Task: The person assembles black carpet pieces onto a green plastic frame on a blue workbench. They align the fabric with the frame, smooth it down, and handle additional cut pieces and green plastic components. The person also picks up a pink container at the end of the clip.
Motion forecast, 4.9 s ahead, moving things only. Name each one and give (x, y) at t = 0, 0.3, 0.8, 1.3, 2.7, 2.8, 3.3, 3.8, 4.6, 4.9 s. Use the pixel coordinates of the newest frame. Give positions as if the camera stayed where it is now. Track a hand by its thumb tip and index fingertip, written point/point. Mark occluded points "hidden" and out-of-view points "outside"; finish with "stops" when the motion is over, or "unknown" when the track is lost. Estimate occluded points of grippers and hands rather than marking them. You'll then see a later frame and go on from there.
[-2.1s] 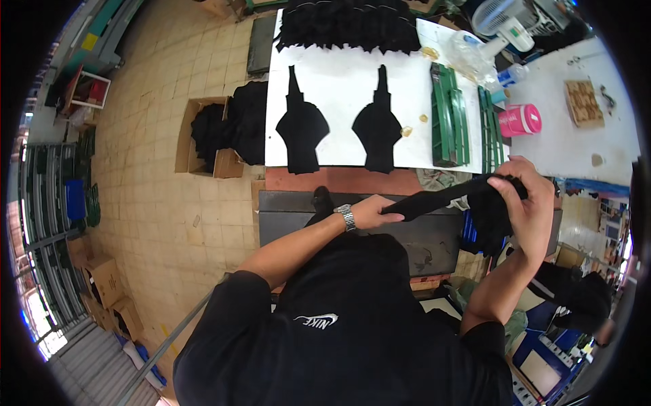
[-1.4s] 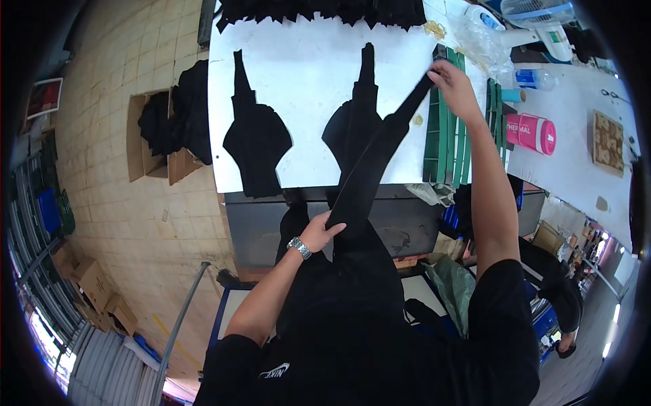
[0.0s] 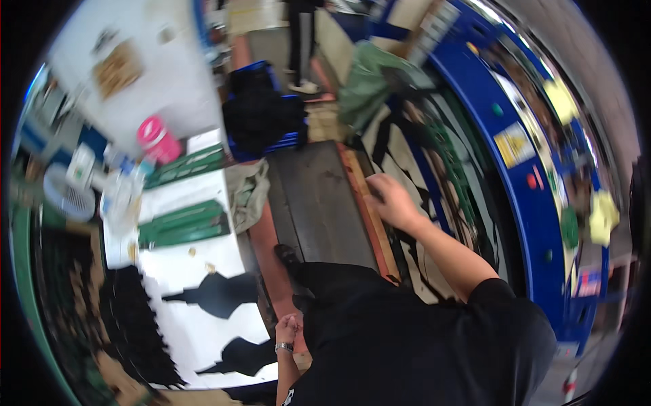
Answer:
green ladder-shaped cutting frame: hidden hidden hidden (479, 139) (498, 234) (497, 235) (483, 250) stops
large black fabric sheet with cutouts: hidden (494, 212) (494, 212) (494, 212) (468, 205) (466, 205) (482, 229) (474, 225) (455, 228) (447, 209)
gray-green sliding cutting board: hidden (486, 222) (470, 217) (430, 209) stops
left hand: (293, 316)/(296, 314) (287, 287)/(288, 289) (411, 185)/(407, 186) (453, 172)/(450, 171) (459, 174)/(455, 170) (459, 178)/(455, 172) (452, 181)/(445, 172) (451, 182)/(446, 173) (451, 184)/(443, 174) (443, 147)/(436, 137)
right hand: (368, 200)/(369, 182) (468, 247)/(477, 241) (457, 262)/(462, 270) (477, 267)/(472, 275) (499, 264)/(513, 253) (498, 264)/(512, 253) (504, 303)/(501, 314) (493, 317)/(490, 328) (499, 332)/(495, 346) (503, 330)/(506, 342)

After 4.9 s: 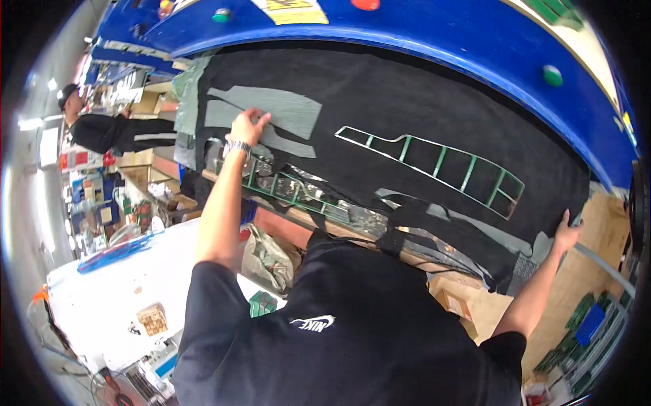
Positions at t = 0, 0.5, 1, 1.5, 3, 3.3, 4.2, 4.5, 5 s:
green ladder-shaped cutting frame: (437, 162) (437, 162) (438, 173) (438, 163) (418, 166) (418, 164) (419, 172) (405, 180) (405, 180)
green ladder-shaped cutting frame: (277, 187) (277, 187) (277, 187) (277, 187) (277, 187) (277, 187) (276, 187) (299, 210) (397, 155)
large black fabric sheet with cutouts: (381, 101) (374, 108) (402, 114) (385, 98) stops
left hand: (268, 117)/(256, 115) (212, 73)/(199, 78) (206, 79)/(196, 80) (258, 114)/(255, 105) (312, 177)/(309, 155) (318, 177)/(318, 158) (260, 197)/(275, 163) (265, 211)/(285, 175) (380, 158)/(391, 131)
right hand: (566, 207)/(579, 218) (463, 203)/(479, 177) (422, 185)/(435, 144) (426, 179)/(430, 144) (484, 220)/(506, 194) (490, 218)/(507, 193) (478, 225)/(504, 200) (430, 247)/(466, 198) (441, 184)/(449, 145)

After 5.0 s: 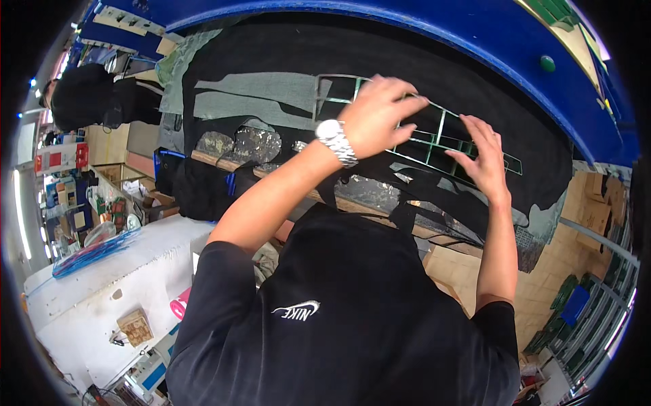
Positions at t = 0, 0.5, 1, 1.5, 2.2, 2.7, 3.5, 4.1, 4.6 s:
green ladder-shaped cutting frame: (419, 122) (413, 109) (405, 112) (414, 116) stops
gray-green sliding cutting board: (366, 162) (366, 162) (366, 162) (366, 162) (366, 162) (385, 119) (389, 86) (376, 91) (353, 148)
left hand: (405, 123)/(417, 98) (329, 105)/(321, 97) (327, 109)/(322, 100) (318, 105)/(314, 97) (321, 116)/(313, 104) (358, 183)/(361, 168) (384, 131)/(382, 118) (380, 146)/(380, 131) (319, 115)/(319, 111)
right hand: (453, 154)/(462, 117) (450, 136)/(456, 105) (478, 130)/(482, 118) (500, 148)/(500, 145) (504, 152)/(505, 148) (539, 120)/(534, 121) (473, 180)/(489, 168) (470, 192)/(482, 182) (440, 181)/(448, 166)

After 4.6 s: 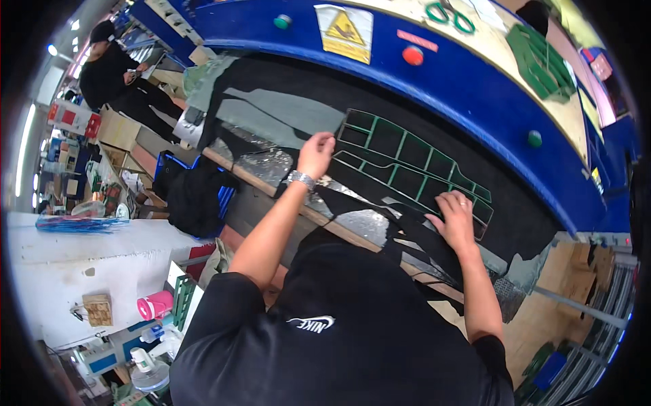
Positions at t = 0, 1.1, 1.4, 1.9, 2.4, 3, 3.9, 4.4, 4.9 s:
green ladder-shaped cutting frame: (415, 185) (411, 261) stops
green ladder-shaped cutting frame: (415, 152) (415, 152) (415, 152) (415, 152) (419, 173) (473, 176) (491, 188) stops
long black fabric piece: hidden (424, 199) (405, 162) (306, 156) (280, 151) (280, 151) (280, 151) (280, 151) (277, 147)
long black fabric piece: hidden hidden hidden hidden hidden (382, 170) (384, 181) (299, 185) (296, 172)
left hand: (337, 143)/(338, 141) (403, 209)/(404, 201) (402, 204)/(409, 160) (279, 207)/(286, 199) (242, 175)/(243, 169) (348, 147)/(340, 134) (361, 157)/(358, 151) (239, 200)/(238, 199) (243, 212)/(243, 212)
right hand: (434, 219)/(442, 205) (426, 229)/(435, 207) (397, 147)/(411, 145) (338, 78)/(349, 87) (359, 159)/(370, 124) (451, 175)/(462, 134) (403, 179)/(406, 155) (359, 134)/(360, 133) (333, 103)/(339, 100)

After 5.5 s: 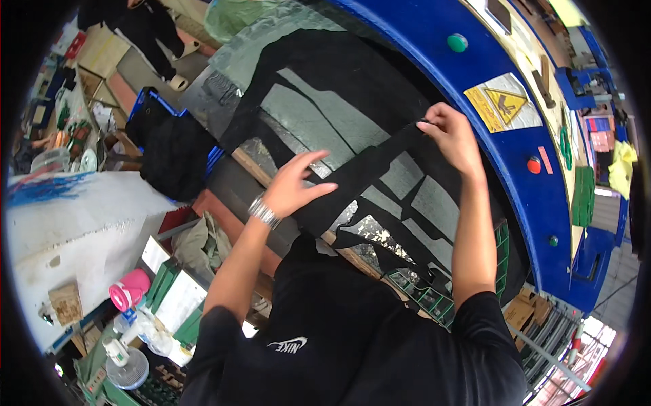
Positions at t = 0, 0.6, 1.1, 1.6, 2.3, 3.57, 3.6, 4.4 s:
long black fabric piece: (354, 178) (340, 220) (255, 309) (256, 341) (285, 354) (288, 352) (288, 352) (285, 359)
long black fabric piece: (352, 180) (339, 216) (254, 319) (257, 353) (281, 370) (286, 364) (286, 365) (283, 375)
left hand: (330, 189)/(324, 154) (336, 252)/(329, 235) (294, 323)/(293, 318) (294, 341)/(293, 335) (307, 346)/(308, 340) (277, 369)/(281, 369) (277, 369)/(282, 370) (265, 366)/(266, 369)
right hand: (420, 126)/(427, 124) (388, 188)/(399, 184) (196, 322)/(185, 320) (205, 364)/(203, 361) (261, 385)/(259, 387) (330, 277)/(330, 271) (324, 279)/(324, 273) (298, 305)/(295, 295)

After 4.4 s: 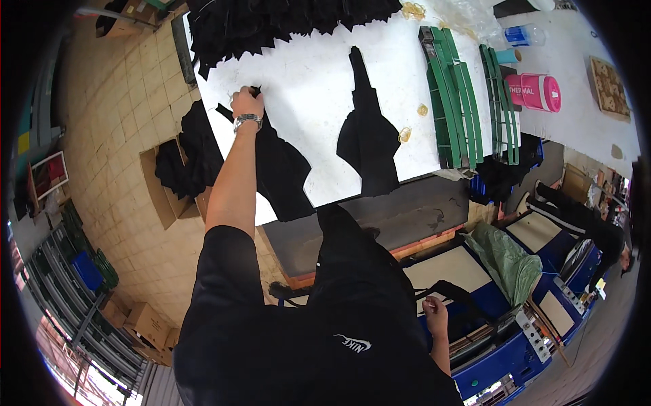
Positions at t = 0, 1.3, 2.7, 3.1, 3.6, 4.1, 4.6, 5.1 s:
long black fabric piece: (372, 132) (372, 132) (368, 128) (370, 131) (368, 127) (365, 102) (372, 123) (373, 121)
long black fabric piece: (277, 157) (266, 145) stops
left hand: (263, 95)/(254, 91) (331, 84)/(322, 67) (329, 86)/(321, 68) (329, 85)/(321, 68) (331, 85)/(322, 68) (379, 126)/(381, 118) (395, 168)/(403, 159) (392, 165)/(397, 159)
right hand: (423, 303)/(426, 298) (378, 74)/(379, 68) (374, 78)/(371, 70) (385, 69)/(386, 64) (349, 60)/(347, 56) (367, 62)/(362, 57) (361, 52)/(354, 42) (360, 52)/(356, 44)

